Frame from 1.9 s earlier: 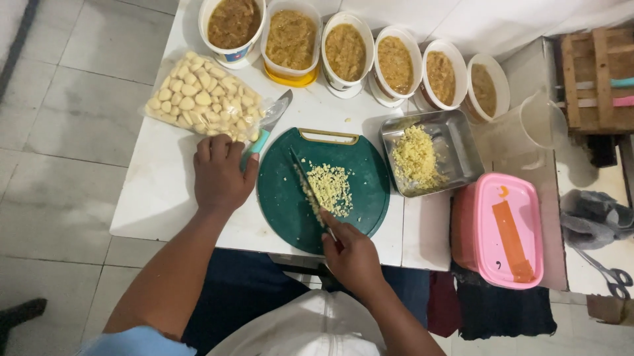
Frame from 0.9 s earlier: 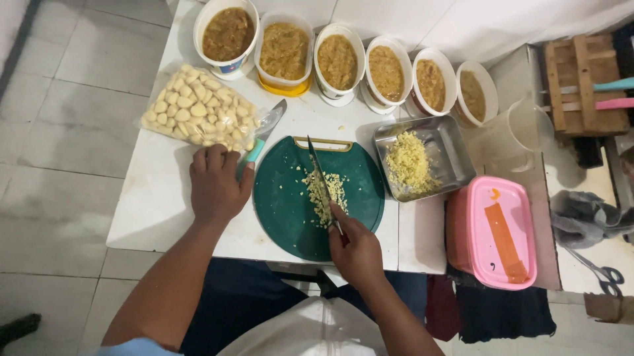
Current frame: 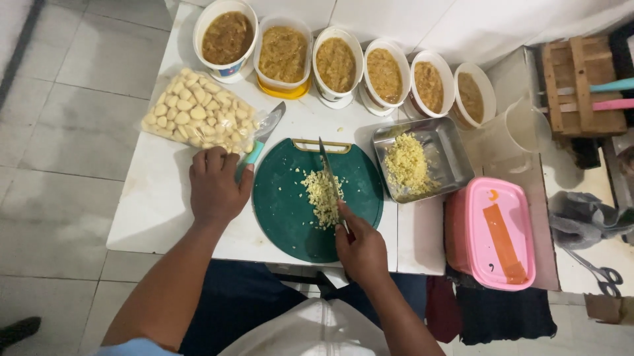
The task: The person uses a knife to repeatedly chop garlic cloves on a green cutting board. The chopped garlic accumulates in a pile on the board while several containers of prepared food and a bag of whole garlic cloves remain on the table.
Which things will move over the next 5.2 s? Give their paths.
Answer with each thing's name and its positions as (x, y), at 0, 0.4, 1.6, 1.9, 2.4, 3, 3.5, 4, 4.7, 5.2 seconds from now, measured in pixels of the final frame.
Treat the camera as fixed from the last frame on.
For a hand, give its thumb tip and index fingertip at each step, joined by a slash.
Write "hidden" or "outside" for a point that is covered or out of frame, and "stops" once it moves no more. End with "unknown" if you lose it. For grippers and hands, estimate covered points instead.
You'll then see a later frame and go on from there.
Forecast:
kitchen knife with dark handle: (333, 186) (339, 185) (335, 192) (333, 188) (322, 192) (313, 192) (322, 193) (323, 192) (328, 190) (345, 184)
right hand: (340, 228)/(342, 203) (345, 225)/(346, 199) (342, 235)/(343, 208) (339, 233)/(341, 203) (331, 234)/(330, 207) (323, 236)/(323, 207) (331, 237)/(330, 209) (333, 232)/(333, 205) (339, 228)/(339, 203) (352, 226)/(353, 200)

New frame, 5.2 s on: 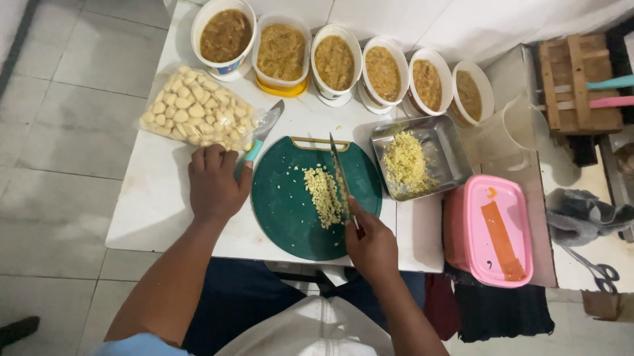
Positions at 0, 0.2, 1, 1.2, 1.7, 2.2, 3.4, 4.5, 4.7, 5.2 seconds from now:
kitchen knife with dark handle: (344, 182) (337, 186) (318, 191) (318, 191) (318, 194) (320, 187) (335, 184) (313, 189) stops
right hand: (351, 224)/(352, 198) (346, 226)/(343, 201) (329, 230)/(326, 206) (330, 232)/(326, 207) (327, 237)/(325, 209) (330, 231)/(330, 203) (342, 227)/(344, 200) (323, 234)/(322, 206) stops

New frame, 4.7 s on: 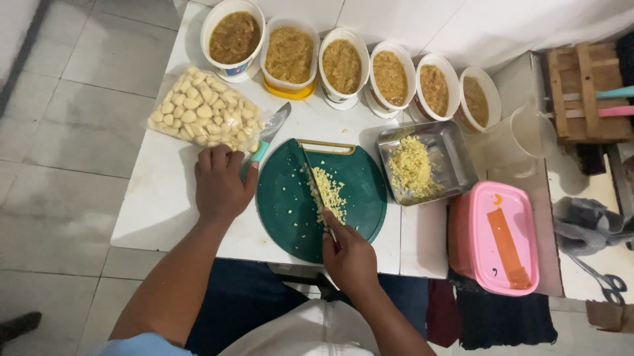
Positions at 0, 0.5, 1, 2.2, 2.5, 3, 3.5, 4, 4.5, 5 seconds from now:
kitchen knife with dark handle: (318, 194) (321, 193) (317, 194) (325, 192) (332, 186) (337, 191) (347, 188) (329, 188) (322, 193) (323, 194)
right hand: (327, 237)/(327, 210) (330, 236)/(329, 209) (328, 239)/(326, 211) (334, 232)/(333, 205) (339, 230)/(339, 201) (343, 232)/(345, 207) (352, 231)/(355, 205) (337, 233)/(338, 204) (330, 235)/(329, 207) (334, 236)/(332, 208)

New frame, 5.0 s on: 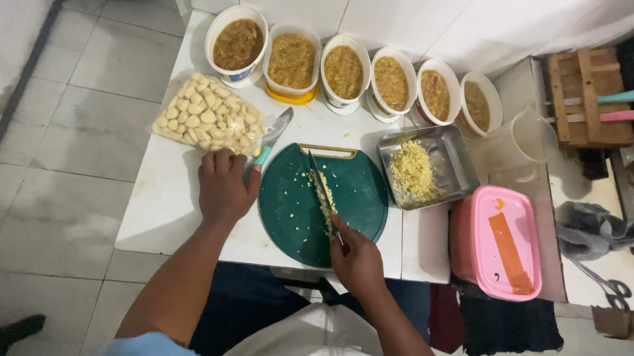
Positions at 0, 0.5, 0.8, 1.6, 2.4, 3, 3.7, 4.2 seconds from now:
kitchen knife with dark handle: (325, 198) (332, 192) (337, 191) (354, 192) (324, 194) (301, 211) (321, 198) (325, 194)
right hand: (335, 240)/(334, 212) (338, 235)/(340, 207) (342, 235)/(342, 208) (358, 233)/(362, 208) (333, 238)/(332, 210) (312, 251)/(311, 223) (329, 242)/(328, 216) (334, 238)/(332, 209)

